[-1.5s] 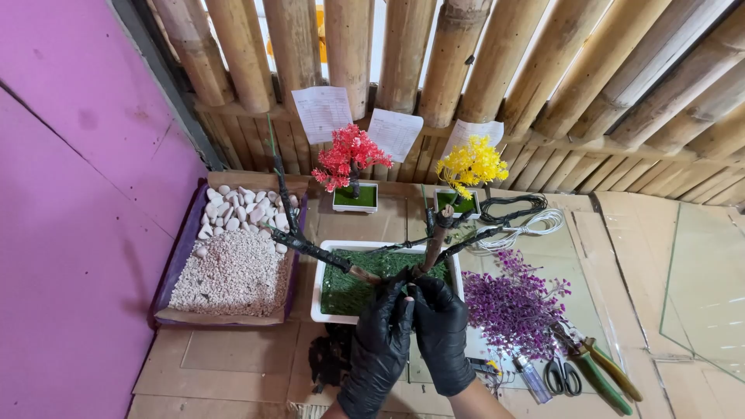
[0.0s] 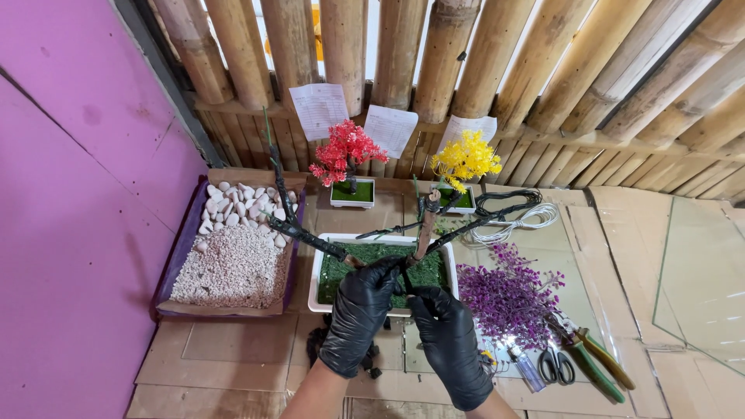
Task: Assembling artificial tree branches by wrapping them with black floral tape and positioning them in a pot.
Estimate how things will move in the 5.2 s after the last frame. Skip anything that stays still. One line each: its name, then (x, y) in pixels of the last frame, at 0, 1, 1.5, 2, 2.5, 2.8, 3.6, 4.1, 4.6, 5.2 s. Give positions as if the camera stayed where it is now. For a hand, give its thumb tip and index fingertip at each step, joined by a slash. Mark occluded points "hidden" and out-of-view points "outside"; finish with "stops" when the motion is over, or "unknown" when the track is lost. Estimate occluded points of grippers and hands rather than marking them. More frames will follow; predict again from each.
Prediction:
black floral tape strip: (406, 280) (413, 282) (416, 277) (416, 269) (414, 264) (413, 260) (404, 254) (396, 253) (389, 249) (390, 249)
left hand: (391, 275)/(399, 262) (394, 275)/(401, 265) (392, 273)/(401, 265) (392, 271)/(400, 262) (394, 269)/(404, 262) (391, 269)/(399, 261) (386, 272)/(399, 265) (385, 274)/(397, 262) (387, 266)/(395, 245) (382, 272)/(394, 247)
right hand: (413, 303)/(406, 296) (426, 302)/(422, 294) (431, 293)/(428, 283) (433, 279)/(432, 272) (435, 272)/(432, 258) (432, 265)/(427, 254) (411, 254)/(405, 241) (403, 250)/(396, 242) (396, 245)/(389, 237) (421, 285)/(414, 279)

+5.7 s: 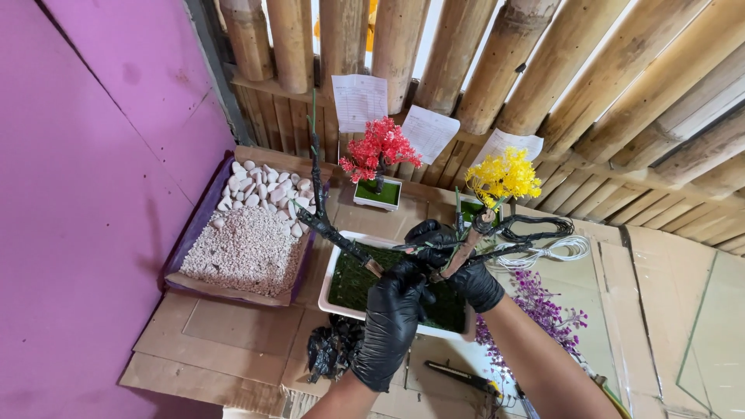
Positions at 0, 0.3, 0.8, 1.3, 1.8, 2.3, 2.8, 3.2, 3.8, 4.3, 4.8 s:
black floral tape strip: (416, 260) (408, 261) (396, 266) (407, 272) (407, 275) (406, 277) (406, 283) (417, 311) (445, 336) (451, 351) (443, 313)
left hand: (419, 283)/(435, 265) (421, 284)/(435, 267) (422, 287)/(434, 278) (423, 286)/(434, 279) (396, 278)/(417, 270) (406, 281)/(423, 278) (417, 299)/(423, 292) (414, 298)/(422, 286) (430, 294)/(433, 281) stops
right hand: (414, 266)/(405, 258) (412, 268)/(402, 260) (393, 258)/(389, 263) (470, 252)/(460, 224) (420, 300)/(423, 261) (415, 295)/(410, 278) (419, 312)/(411, 298) (429, 349)/(423, 335) (452, 398)/(448, 385) (473, 351)/(495, 323) (450, 333)/(443, 320)

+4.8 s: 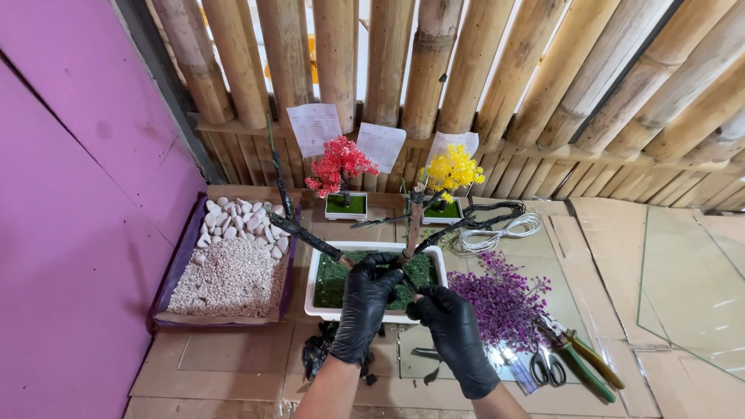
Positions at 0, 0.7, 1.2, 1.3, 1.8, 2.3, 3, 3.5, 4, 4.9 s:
black floral tape strip: (411, 286) (409, 286) (416, 279) (417, 277) (417, 265) (416, 251) (397, 253) (372, 245) (363, 246) (373, 240)
left hand: (398, 275)/(399, 262) (390, 270)/(400, 257) (390, 271)/(398, 260) (389, 271)/(399, 260) (390, 268)/(401, 258) (388, 267)/(396, 254) (382, 258)/(390, 252) (380, 254)/(387, 245) stops
right hand: (419, 301)/(413, 293) (418, 307)/(416, 299) (434, 298)/(432, 286) (438, 297)/(434, 281) (438, 275)/(433, 257) (430, 258)/(427, 249) (418, 259)/(419, 239) (390, 255)/(373, 238) (379, 250)/(365, 239) (391, 257)/(372, 227)

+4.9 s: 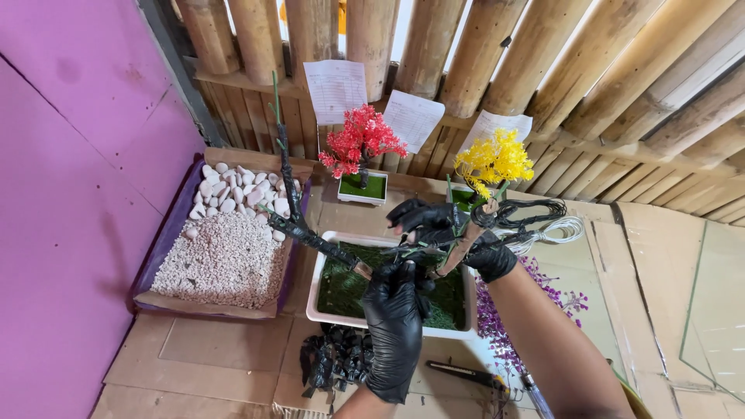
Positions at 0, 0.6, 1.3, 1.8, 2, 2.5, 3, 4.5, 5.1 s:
black floral tape strip: (406, 253) (415, 276) (400, 307) (394, 315) (399, 315) (411, 310) (443, 321) (449, 290) (450, 280)
left hand: (412, 270)/(423, 265) (415, 288)/(416, 271) (413, 316)/(414, 307) (404, 333)/(407, 321) (401, 341)/(401, 325) (387, 311)/(406, 302) (437, 311)/(454, 312) (426, 331)/(431, 313) (416, 288)/(431, 281)
right hand: (426, 274)/(407, 236) (502, 311)/(494, 307) (462, 362)/(454, 341) (427, 304)/(406, 296) (421, 299)/(409, 295) (432, 311)/(434, 307) (455, 345)/(457, 345) (465, 306)/(467, 306) (466, 287)/(465, 274)

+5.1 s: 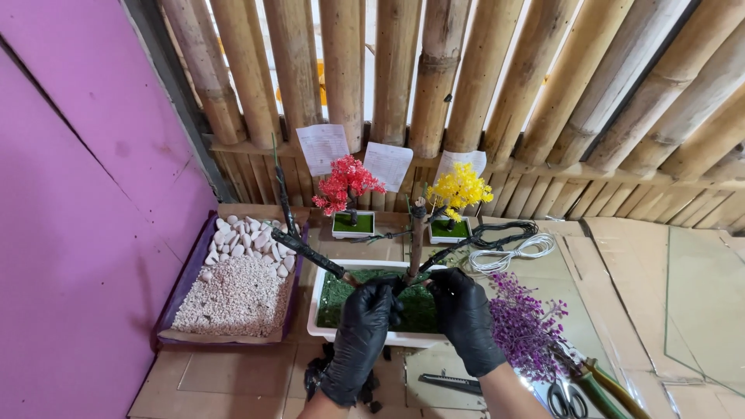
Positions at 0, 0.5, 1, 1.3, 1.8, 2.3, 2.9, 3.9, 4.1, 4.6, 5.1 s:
black floral tape strip: (417, 283) (413, 274) (397, 264) (387, 265) (378, 270) (390, 271) (386, 282) (394, 299) (393, 303) (403, 305) (413, 292)
left hand: (388, 290)/(400, 284) (389, 283)/(399, 277) (392, 279)/(401, 279) (393, 277)/(404, 270) (392, 277)/(402, 272) (391, 281)/(394, 271) (389, 291)/(392, 288) (412, 325)/(411, 308) (416, 328)/(414, 318) (408, 338)/(410, 320) (392, 305)/(395, 282)
right hand: (433, 289)/(430, 278) (435, 265)/(426, 260) (408, 279)/(395, 260) (406, 285)/(385, 262) (410, 285)/(377, 267) (421, 271)/(408, 243) (432, 328)/(428, 311) (398, 289)/(406, 310) (400, 294)/(405, 293) (417, 306)/(415, 300) (422, 310)/(412, 299)

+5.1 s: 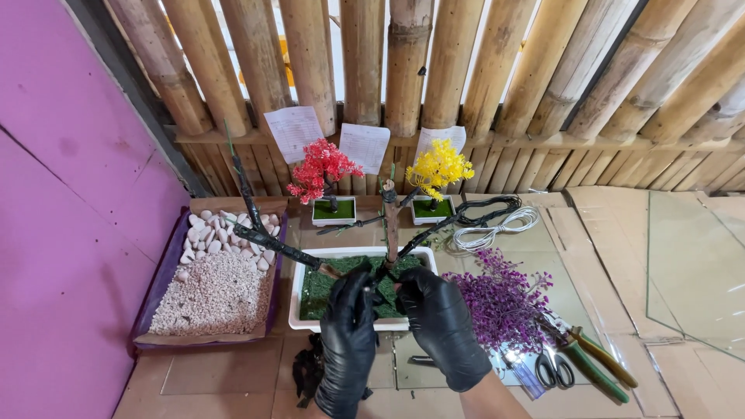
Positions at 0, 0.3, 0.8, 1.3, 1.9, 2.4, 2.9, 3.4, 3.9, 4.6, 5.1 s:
black floral tape strip: (390, 280) (394, 280) (401, 288) (405, 280) (401, 267) (398, 263) (393, 261) (381, 256) (368, 249) (348, 250) (348, 249)
left hand: (369, 296)/(371, 272) (377, 281)/(384, 263) (383, 283)/(388, 265) (383, 282)/(386, 264) (383, 278)/(385, 264) (376, 283)/(377, 267) (377, 279)/(382, 264) (372, 269)/(377, 253) (370, 272)/(368, 253) (364, 262)/(373, 246) (362, 266)/(369, 256)
right hand: (400, 298)/(390, 288) (416, 295)/(406, 283) (414, 306)/(410, 302) (425, 294)/(421, 286) (422, 273)/(417, 259) (416, 262)/(410, 252) (403, 263)/(394, 242) (394, 256)/(380, 241) (381, 257)/(373, 244) (354, 253)/(347, 245) (367, 236)/(354, 216)

